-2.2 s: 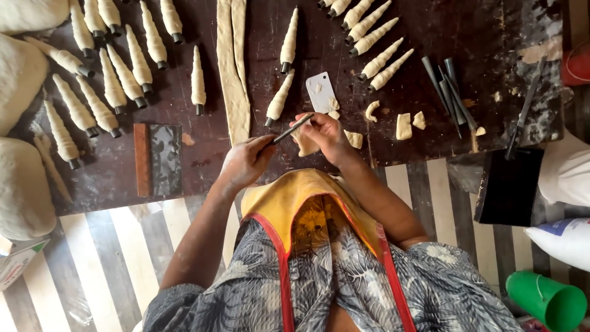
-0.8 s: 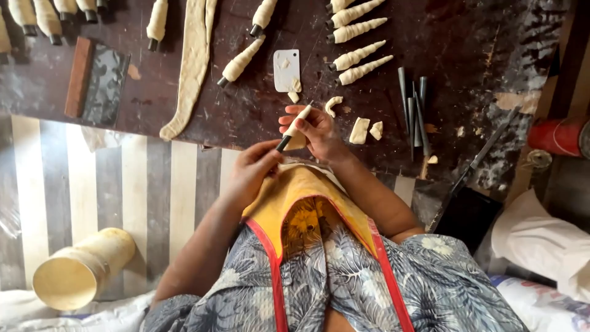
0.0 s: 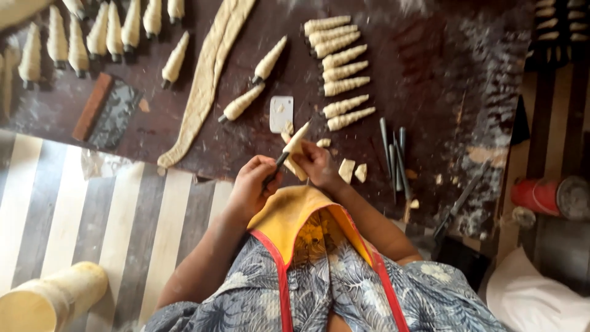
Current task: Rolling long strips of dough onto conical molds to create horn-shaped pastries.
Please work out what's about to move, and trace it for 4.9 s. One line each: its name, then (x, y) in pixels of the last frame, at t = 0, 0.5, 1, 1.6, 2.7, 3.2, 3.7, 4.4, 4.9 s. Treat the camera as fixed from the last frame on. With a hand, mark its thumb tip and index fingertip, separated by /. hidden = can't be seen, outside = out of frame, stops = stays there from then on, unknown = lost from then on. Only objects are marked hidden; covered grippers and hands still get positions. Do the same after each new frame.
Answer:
dark conical mold wrapped in dough: (290, 148) (285, 154) (292, 147) (296, 141) (297, 142) (293, 137) (259, 135) (223, 117) (140, 75)
left hand: (271, 165)/(272, 165) (267, 165)/(273, 166) (278, 166)/(275, 162) (279, 160)/(275, 155) (276, 161)/(272, 161) (270, 156)/(263, 149) (235, 146)/(242, 130) (210, 126)/(212, 116) (137, 92)/(137, 88)
right hand: (295, 154)/(289, 144) (292, 154)/(283, 150) (292, 154)/(283, 151) (292, 151)/(282, 145) (285, 158)/(280, 147) (279, 156)/(272, 142) (241, 148)/(241, 146) (331, 162)/(334, 160) (283, 155)/(288, 148)

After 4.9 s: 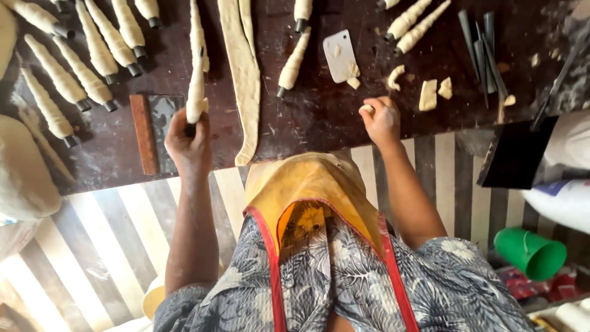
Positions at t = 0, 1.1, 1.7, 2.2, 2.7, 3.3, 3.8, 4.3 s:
dark conical mold wrapped in dough: (195, 92) (215, 79) (214, 95) (215, 95) (214, 97) (207, 89) (327, 90) (422, 110)
long dough strip: (247, 23) (247, 23) (247, 23) outside outside outside (367, 56) (498, 109)
left hand: (203, 115)/(200, 109) (221, 105)/(219, 100) (213, 111)/(209, 106) (213, 107)/(208, 101) (214, 109)/(209, 101) (214, 108)/(212, 106) (328, 122)/(337, 114) (422, 161)/(424, 152)
right hand: (362, 109)/(366, 99) (326, 105)/(324, 98) outside unknown

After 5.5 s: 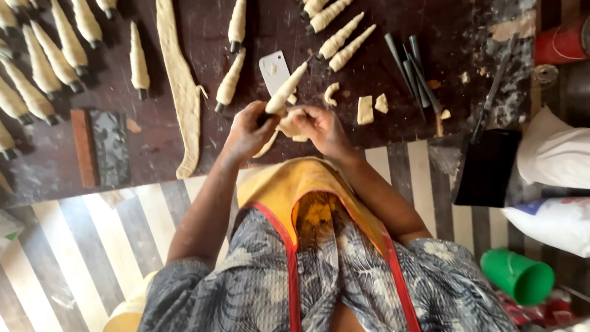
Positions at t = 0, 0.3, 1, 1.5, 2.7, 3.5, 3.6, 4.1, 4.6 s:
dark conical mold wrapped in dough: (287, 89) (292, 96) (293, 95) (289, 87) (290, 86) (304, 86) stops
long dough strip: (289, 126) (293, 124) (291, 129) (277, 127) (278, 130) (285, 119) stops
left hand: (278, 122)/(276, 114) (289, 126)/(284, 117) (285, 119)/(278, 111) (274, 112)/(272, 107) (277, 103)/(275, 102) (272, 105)/(265, 102) (278, 108)/(273, 104) (268, 106)/(263, 107) (263, 106)/(262, 111)
right hand: (296, 123)/(290, 116) (293, 125)/(296, 116) (293, 118)/(289, 111) (281, 124)/(276, 116) (285, 120)/(282, 120) (292, 111)/(287, 113) (293, 107)/(288, 105) (291, 114)/(286, 110) (288, 117)/(283, 107)

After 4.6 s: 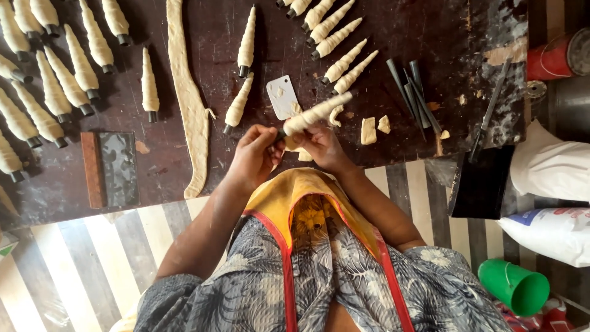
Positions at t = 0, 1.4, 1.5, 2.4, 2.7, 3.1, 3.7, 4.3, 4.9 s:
dark conical mold wrapped in dough: (315, 113) (318, 110) (315, 105) (321, 111) (322, 112) (297, 122) (294, 98) (361, 106) (364, 77)
long dough strip: (293, 142) (301, 143) (303, 148) (310, 148) (311, 150) (282, 167) (299, 149) (292, 147) (298, 146)
left hand: (273, 130)/(271, 134) (291, 138)/(286, 136) (289, 139)/(286, 136) (301, 138)/(297, 132) (306, 139)/(299, 135) (309, 134)/(306, 121) (315, 119)/(303, 109) (373, 118)/(369, 97) (364, 119)/(360, 101)
right hand: (295, 139)/(290, 130) (301, 131)/(294, 127) (303, 130)/(296, 125) (309, 135)/(307, 124) (312, 137)/(309, 125) (296, 148)/(295, 140) (316, 132)/(316, 117) (355, 128)/(353, 121) (407, 94)/(413, 80)

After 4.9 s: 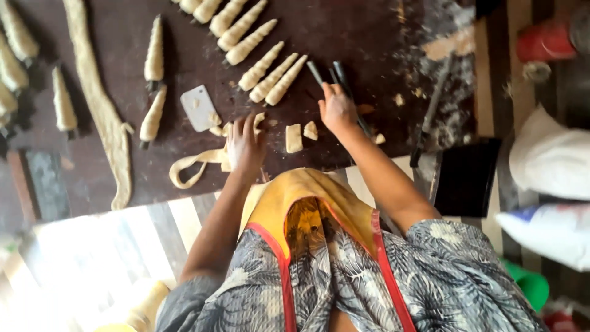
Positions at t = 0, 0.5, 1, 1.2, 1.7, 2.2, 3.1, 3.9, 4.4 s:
dark conical mold: (318, 78) (293, 95) (137, 169) (146, 170) (178, 151) (139, 141) (185, 155) (166, 143) (146, 138)
long dough strip: (210, 159) (210, 159) (203, 162) (185, 168) (193, 158) (193, 164) (211, 158) (211, 157) (216, 152)
left hand: (262, 132)/(254, 114) (244, 179)/(240, 168) (149, 189)/(147, 186) (146, 195)/(139, 198) (165, 177)/(156, 179) (145, 164)/(136, 164) (163, 171)/(158, 160) (161, 163)/(154, 163) (143, 177)/(133, 172)
right hand: (320, 100)/(325, 84) (297, 112)/(293, 103) (209, 154)/(205, 147) (178, 177)/(167, 171) (160, 159)/(159, 156) (156, 176)/(154, 167) (185, 166)/(186, 165) (181, 190)/(186, 189) (185, 171)/(187, 147)

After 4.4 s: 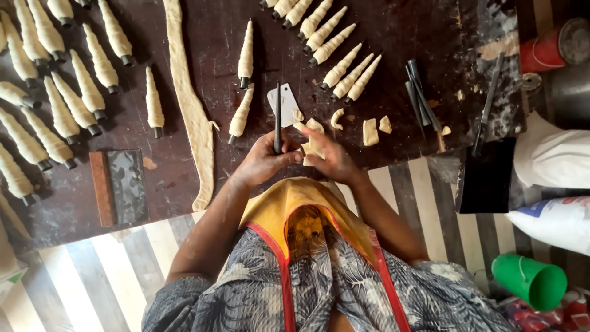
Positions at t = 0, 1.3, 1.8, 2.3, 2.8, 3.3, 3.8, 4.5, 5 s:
dark conical mold: (277, 122) (281, 150) (273, 156) (278, 151) (276, 150) (277, 164) (300, 192) (320, 177) (321, 185)
long dough strip: (313, 143) (298, 148) (298, 144) (300, 145) (297, 143) (295, 157) (316, 172) (337, 173) (338, 176)
left hand: (297, 153)/(286, 149) (271, 162)/(270, 150) (270, 171)/(268, 154) (264, 167)/(272, 160) (262, 168)/(268, 160) (264, 180)/(269, 172) (289, 205)/(305, 198) (324, 207)/(322, 196) (327, 206)/(320, 196)
right hand: (309, 154)/(307, 132) (305, 130)/(299, 129) (299, 136)/(294, 133) (303, 129)/(294, 127) (297, 130)/(290, 126) (298, 134)/(291, 131) (318, 151)/(310, 147) (334, 158)/(317, 150) (336, 156)/(316, 146)

